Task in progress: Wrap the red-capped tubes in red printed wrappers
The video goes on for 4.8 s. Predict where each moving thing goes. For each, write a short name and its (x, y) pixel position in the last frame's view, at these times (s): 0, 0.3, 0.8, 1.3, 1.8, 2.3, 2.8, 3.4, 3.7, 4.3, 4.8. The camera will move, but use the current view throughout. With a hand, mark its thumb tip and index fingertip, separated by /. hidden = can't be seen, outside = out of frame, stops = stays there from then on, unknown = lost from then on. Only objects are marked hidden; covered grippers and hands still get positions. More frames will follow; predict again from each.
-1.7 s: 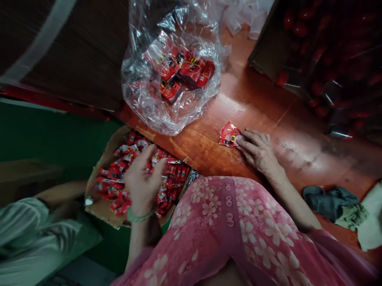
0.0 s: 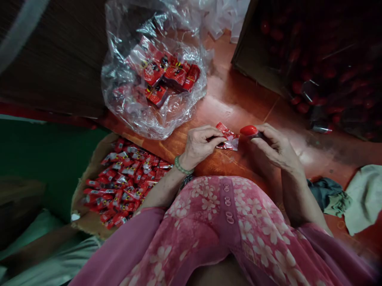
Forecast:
red printed wrapper: (229, 143) (226, 141) (228, 143) (227, 151) (219, 148) (211, 132) (197, 122) (189, 117) (193, 115) (197, 110) (198, 110)
red-capped tube: (251, 132) (237, 143) (244, 145) (236, 153) (231, 148) (226, 140) (214, 133) (207, 129) (213, 128) (212, 127) (210, 127)
left hand: (228, 139)/(225, 139) (228, 146)/(226, 145) (229, 150)/(227, 146) (230, 155)/(230, 153) (228, 151)/(229, 144) (220, 141)/(222, 141) (206, 127)/(208, 130) (204, 123)/(212, 124) (207, 124)/(213, 125) (189, 120)/(210, 126) (194, 118)/(206, 129)
right hand: (251, 140)/(244, 132) (241, 151)/(230, 141) (247, 151)/(236, 142) (237, 156)/(231, 152) (232, 153)/(223, 145) (229, 141)/(222, 134) (217, 142)/(212, 125) (213, 139)/(208, 122) (215, 139)/(212, 119) (213, 135)/(212, 113) (210, 135)/(209, 114)

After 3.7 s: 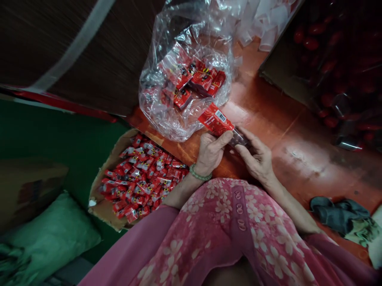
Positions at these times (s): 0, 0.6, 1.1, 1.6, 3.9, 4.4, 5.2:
small stack of red printed wrappers: hidden hidden hidden hidden (243, 151) (251, 146) (256, 150)
left hand: (233, 132)/(236, 133) (216, 127)/(231, 133) (221, 126)/(228, 135) unknown
right hand: (236, 147)/(235, 126) (235, 143)/(234, 120) (232, 143)/(233, 121) (230, 145)/(235, 122) (247, 159)/(243, 154) (250, 160)/(242, 153) (254, 160)/(254, 160)

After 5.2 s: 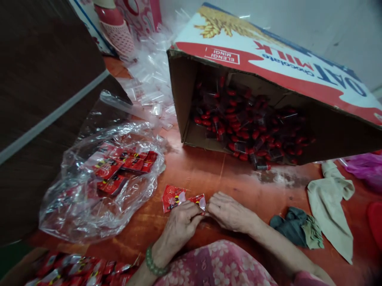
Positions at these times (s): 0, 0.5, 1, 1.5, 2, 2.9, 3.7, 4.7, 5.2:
red printed wrapper: (198, 203) (198, 202) (200, 202) (199, 205) (196, 207) (194, 213) (197, 224) (193, 235) outside
red-capped tube: hidden hidden hidden (234, 171) (211, 202) (201, 204) (200, 203) (195, 230) outside
left hand: (202, 212)/(203, 218) (204, 215)/(208, 219) (202, 202)/(199, 205) (201, 211)/(195, 210) (201, 216)/(196, 213) (201, 215)/(202, 217) (203, 207)/(205, 218) (196, 215)/(206, 218) outside/(94, 284)
right hand: (206, 215)/(208, 214) (207, 214)/(205, 215) (238, 155)/(238, 142) (234, 174)/(237, 160) (212, 208)/(216, 190) (200, 208)/(201, 194) (199, 207)/(200, 197) (197, 220)/(191, 215) (205, 212)/(202, 196)

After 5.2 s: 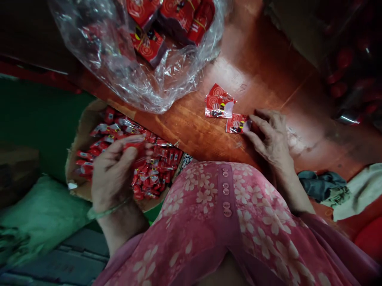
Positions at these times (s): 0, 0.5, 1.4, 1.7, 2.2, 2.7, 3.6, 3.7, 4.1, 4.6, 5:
red printed wrapper: (237, 125) (238, 122) (241, 120) (241, 122) (242, 122) (246, 122) (256, 130) (255, 133) (251, 136) (250, 136) (247, 137)
red-capped tube: hidden hidden hidden hidden hidden outside (286, 132) (283, 135) (269, 138) (277, 138) (268, 138)
small stack of red printed wrappers: (237, 126) (238, 124) (245, 117) stops
right hand: (245, 133)/(247, 116) (248, 132)/(242, 127) (283, 104)/(283, 96) (320, 66)/(338, 53) (327, 78)/(330, 51) outside (284, 140)/(267, 130) (281, 142)/(263, 131) (268, 144)/(253, 136) (274, 145)/(259, 138) (264, 144)/(250, 138)

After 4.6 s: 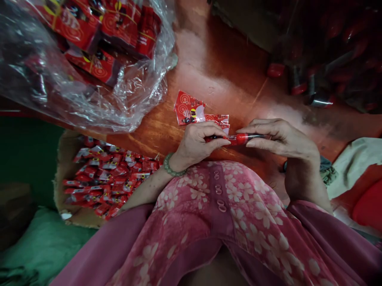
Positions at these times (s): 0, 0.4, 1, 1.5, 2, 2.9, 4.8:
red printed wrapper: (226, 139) (223, 140) (223, 139) (218, 137) (216, 140) (204, 118) (177, 89)
red-capped tube: (249, 138) (242, 138) (238, 136) (227, 136) (224, 140) (226, 131) (200, 116)
left hand: (232, 143)/(228, 139) (231, 141)/(228, 140) (230, 143)/(226, 143) (228, 142)/(226, 141) (226, 147)/(229, 144) (200, 144)/(205, 126) unknown
right hand: (246, 145)/(233, 139) (238, 146)/(227, 140) (231, 144)/(229, 140) (224, 133)/(231, 137) (220, 134)/(227, 141) (240, 109)/(228, 124) (198, 122)/(193, 100)

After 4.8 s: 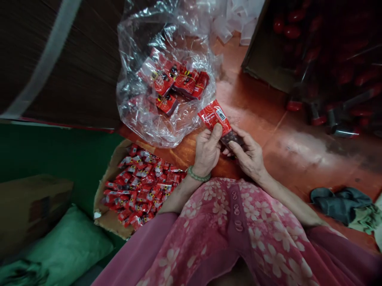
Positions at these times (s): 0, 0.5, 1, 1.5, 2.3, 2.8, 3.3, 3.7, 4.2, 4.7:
red printed wrapper: (216, 119) (213, 120) (219, 118) (217, 122) (220, 127) (220, 127) (220, 127) (219, 126) (218, 131) (207, 158)
red-capped tube: (230, 139) (227, 135) (230, 136) (227, 136) (225, 133) (224, 135) (223, 132) (223, 132) (222, 136) (206, 156)
right hand: (230, 143)/(226, 127) (226, 141)/(229, 127) (227, 141)/(231, 135) (224, 143)/(234, 132) (229, 138)/(230, 133) (233, 139)/(229, 136) (243, 141)/(241, 144) (230, 142)/(235, 131) (232, 145)/(236, 139) (209, 164)/(207, 144)

